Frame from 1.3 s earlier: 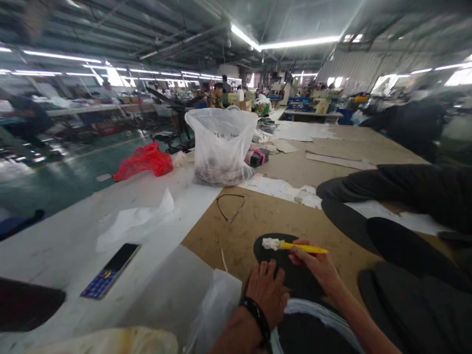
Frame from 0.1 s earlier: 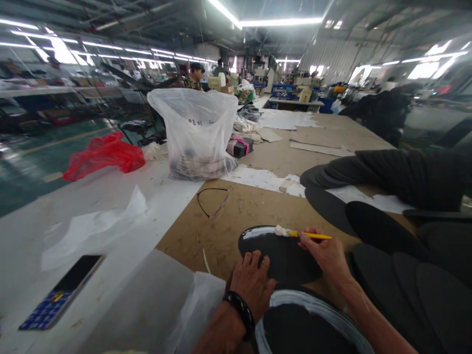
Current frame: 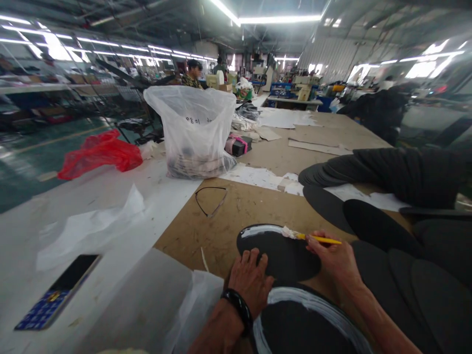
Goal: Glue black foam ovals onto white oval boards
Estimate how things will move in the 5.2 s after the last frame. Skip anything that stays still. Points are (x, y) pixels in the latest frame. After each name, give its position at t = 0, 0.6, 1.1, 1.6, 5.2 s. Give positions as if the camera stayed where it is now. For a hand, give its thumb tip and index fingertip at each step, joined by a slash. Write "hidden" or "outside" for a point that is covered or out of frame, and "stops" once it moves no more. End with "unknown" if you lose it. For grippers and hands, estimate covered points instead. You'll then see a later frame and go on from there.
yellow-handled glue brush: (311, 237) (339, 254) (341, 272) (263, 247) (291, 238)
left hand: (271, 278)/(268, 257) (270, 277)/(267, 257) (269, 280)/(267, 259) (262, 285)/(262, 269) (254, 249)/(252, 243)
right hand: (308, 237)/(309, 238) (335, 255)/(335, 254) (330, 273)/(332, 271) (260, 249)/(262, 249) (289, 241)/(290, 233)

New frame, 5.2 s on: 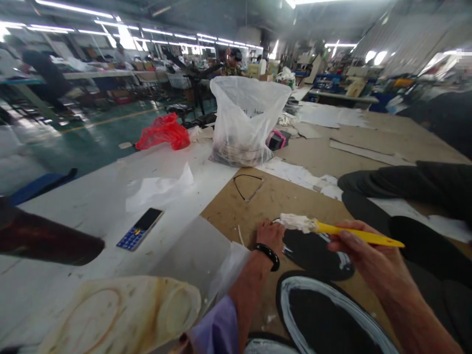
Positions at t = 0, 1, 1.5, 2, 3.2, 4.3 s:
yellow-handled glue brush: (339, 231) (364, 263) (349, 265) hidden (388, 254) (381, 265)
left hand: (287, 236)/(284, 230) (284, 235)/(288, 227) (285, 236)/(288, 226) (283, 232)/(287, 227) (284, 230)/(288, 230) (297, 242)/(289, 236)
right hand: (340, 232)/(338, 227) (358, 264)/(354, 260) (351, 270)/(345, 264) unknown

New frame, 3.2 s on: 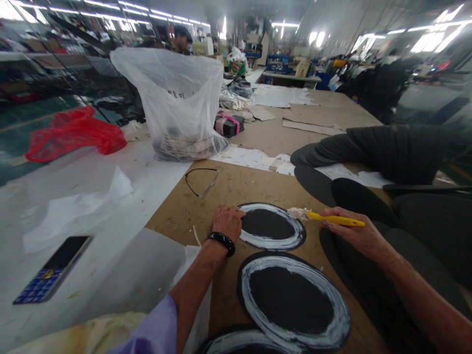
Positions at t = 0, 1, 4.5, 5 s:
yellow-handled glue brush: (324, 218) (319, 230) hidden hidden
left hand: (241, 221)/(245, 219) (254, 228)/(247, 224) outside outside
right hand: (324, 224)/(320, 215) (312, 234)/(311, 227) outside outside

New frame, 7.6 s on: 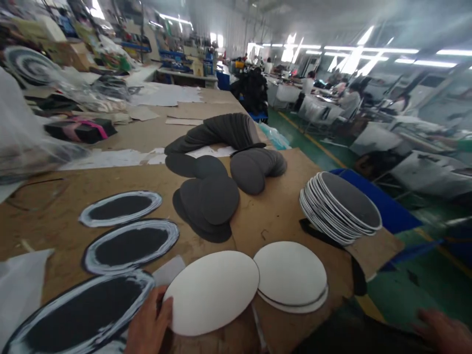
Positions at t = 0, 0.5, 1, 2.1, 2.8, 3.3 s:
black foam oval with glue rim: (81, 313) (81, 313) (81, 313) outside (97, 305) (163, 328)
white oval board: (212, 291) (227, 294) stops
left hand: (169, 296)/(170, 292) (120, 341)/(128, 326) outside outside unknown

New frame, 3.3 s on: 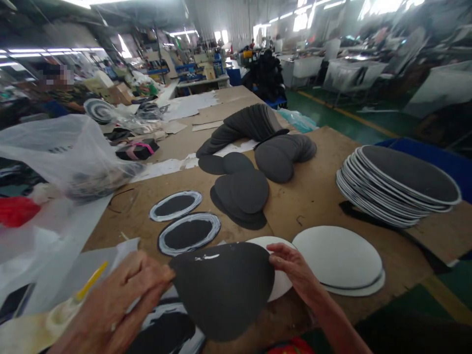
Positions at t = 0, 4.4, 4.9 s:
black foam oval with glue rim: (223, 288) hidden (300, 271)
left hand: (167, 287)/(183, 281) (222, 328)/(227, 313) (227, 310)/(237, 306)

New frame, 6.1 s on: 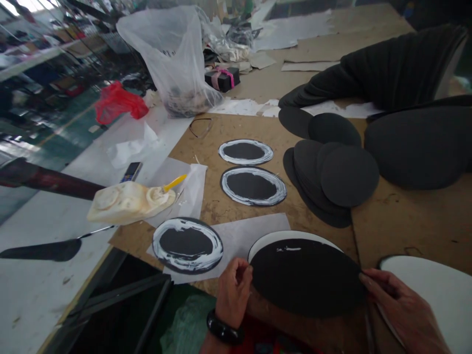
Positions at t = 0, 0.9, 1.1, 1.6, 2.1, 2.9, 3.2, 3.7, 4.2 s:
black foam oval with glue rim: (307, 276) (302, 267) (302, 266) (297, 265) (302, 269) (298, 264) (298, 264) (300, 265) (303, 269)
left hand: (250, 267)/(250, 273) (249, 257)/(251, 263) (250, 257)/(251, 264) (250, 256)/(250, 263) (251, 257)/(251, 264) (251, 253)/(250, 261) (251, 253)/(250, 260) (251, 255)/(251, 262) (249, 257)/(251, 263)
right hand: (362, 276)/(362, 274) (352, 265)/(354, 268) (352, 266)/(354, 268) (353, 264)/(351, 268) (350, 266)/(351, 269) (355, 264)/(350, 263) (358, 266)/(352, 258) (357, 268)/(353, 260) (353, 268)/(352, 263)

